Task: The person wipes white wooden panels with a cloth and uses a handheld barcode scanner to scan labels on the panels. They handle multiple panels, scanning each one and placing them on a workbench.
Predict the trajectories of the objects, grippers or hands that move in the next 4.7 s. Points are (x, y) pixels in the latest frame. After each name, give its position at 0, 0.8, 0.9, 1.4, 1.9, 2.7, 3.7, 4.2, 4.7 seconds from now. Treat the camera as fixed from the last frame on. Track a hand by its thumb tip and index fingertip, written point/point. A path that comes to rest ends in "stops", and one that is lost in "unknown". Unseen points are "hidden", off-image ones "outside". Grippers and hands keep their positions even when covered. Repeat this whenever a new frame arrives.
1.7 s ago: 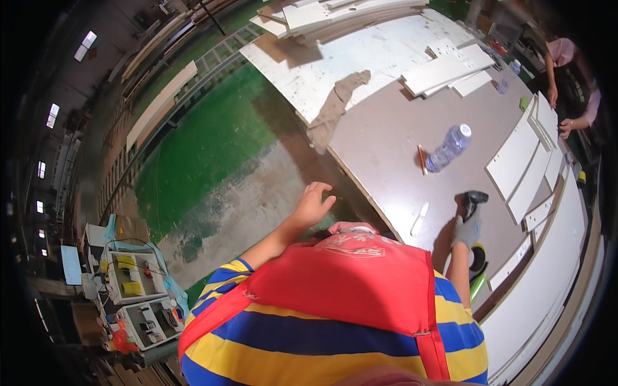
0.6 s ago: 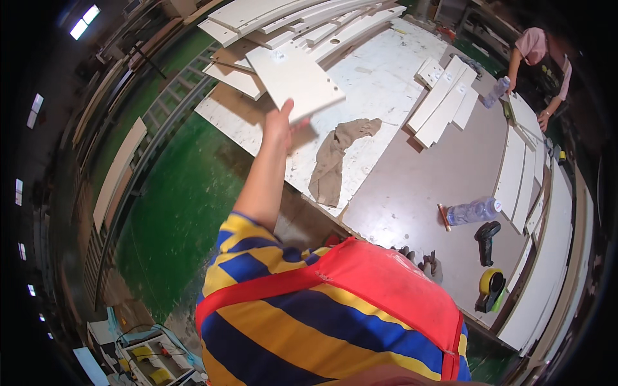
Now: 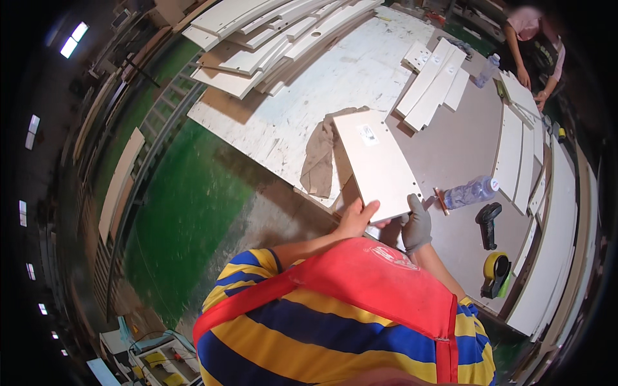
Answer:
small white wooden panel: (377, 164) (382, 213) (350, 186) (364, 196) (357, 187) (370, 191) (376, 203) stops
beige wiping cloth: (320, 154) (334, 167) (389, 201) (318, 159) (349, 163) (313, 134) (320, 145) (316, 141) (315, 141)
small metal scraper blade: (428, 202) (429, 218) (422, 215) (425, 210) (415, 206) (404, 208) (416, 224) stops
left hand: (375, 200)/(380, 203) (371, 186)/(377, 177) (395, 223)/(400, 215) (340, 177)/(348, 165) (372, 195)/(383, 188) (308, 144)/(310, 130) (321, 164)/(320, 144) (320, 159)/(313, 141) (320, 157)/(312, 141)
right hand: (416, 196)/(409, 198) (417, 220)/(413, 223) (412, 219)/(409, 222) (416, 212)/(411, 212) (412, 210)/(411, 205) (404, 214)/(404, 213) (414, 228)/(408, 225) stops

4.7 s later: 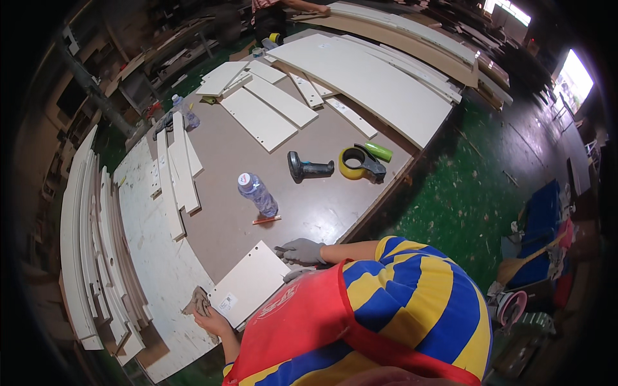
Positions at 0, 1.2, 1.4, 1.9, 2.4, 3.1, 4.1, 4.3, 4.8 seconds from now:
small white wooden panel: (246, 285) (250, 285) (250, 285) (250, 285) (254, 279) (249, 297) (239, 305) (223, 295) (226, 299)
beige wiping cloth: (198, 301) (214, 282) (214, 287) (213, 285) (214, 282) (213, 297) (221, 318) (233, 309) (281, 332)
small metal scraper blade: (281, 249) (284, 221) (275, 224) (278, 257) (298, 266) (273, 287) (258, 307) (255, 281) (331, 255)
left hand: (207, 308)/(193, 308) (232, 286)/(215, 276) (233, 287)/(215, 278) (230, 286)/(213, 278) (230, 286)/(213, 277) (222, 306)/(211, 294) (231, 328)/(219, 317) (227, 310)/(216, 298) (270, 329)/(275, 320)
right hand: (285, 256)/(282, 260) (290, 228)/(287, 222) (281, 227)/(274, 220) (283, 250)/(272, 252) (306, 265)/(294, 262) (276, 293)/(270, 283) (263, 311)/(266, 309) (263, 286)/(264, 282) (322, 261)/(325, 251)

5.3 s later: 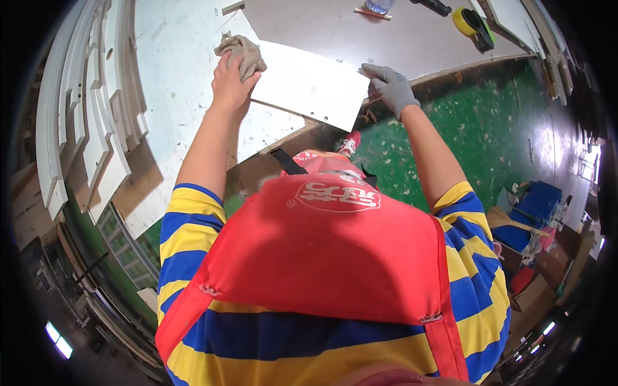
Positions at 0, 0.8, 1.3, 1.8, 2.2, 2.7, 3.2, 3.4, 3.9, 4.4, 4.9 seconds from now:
small white wooden panel: (304, 84) (343, 74) (343, 79) (338, 86) (338, 70) (347, 79) (359, 70) (356, 67) (352, 39) (338, 71) (345, 78)
beige wiping cloth: (241, 53) (279, 78) (281, 79) (288, 117) (367, 99) (324, 92) (343, 94) (345, 105) (220, 96) (301, 25) (285, 34)
small metal scraper blade: (366, 72) (409, 63) (371, 86) (367, 91) (409, 80) (379, 135) (386, 133) (415, 115) (422, 98) (398, 128) (410, 115)
left hand: (258, 75)/(240, 56) (290, 95)/(272, 68) (296, 97)/(274, 71) (299, 135)/(286, 113) (350, 127)/(363, 118) (323, 107)/(326, 86) (341, 109)/(347, 89) (342, 127)/(353, 110) (205, 87)/(218, 79) (319, 37)/(308, 26) (301, 47)/(298, 39)
right hand: (372, 82)/(363, 69) (409, 70)/(409, 59) (365, 97)/(362, 83) (366, 93)/(368, 96) (407, 86)/(405, 82) (385, 143)/(386, 130) (382, 137)/(390, 128) (404, 119)/(409, 121) (408, 96)/(415, 88) (390, 125)/(397, 112) (407, 116)/(405, 114)

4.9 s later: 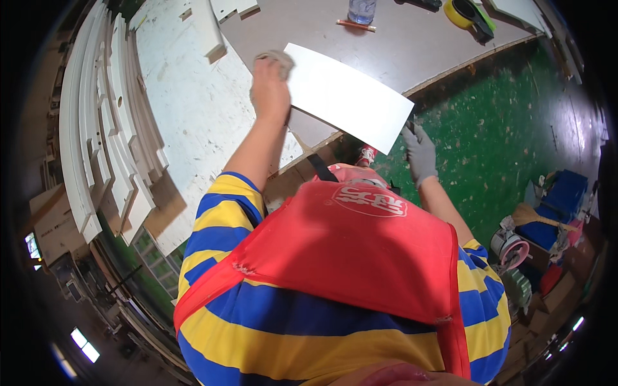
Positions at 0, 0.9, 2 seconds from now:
small white wooden panel: (343, 96) (330, 72) (330, 72)
beige wiping cloth: (275, 64) (351, 97) (268, 109)
small metal scraper blade: (412, 126) (422, 22) (422, 22)
clear plastic bottle: (362, 10) (362, 10) (412, 82)
left hand: (293, 74)/(289, 66) (341, 110)/(334, 89) (275, 120)/(265, 108)
right hand: (407, 129)/(407, 126) (366, 6)/outside (414, 96)/(415, 67)

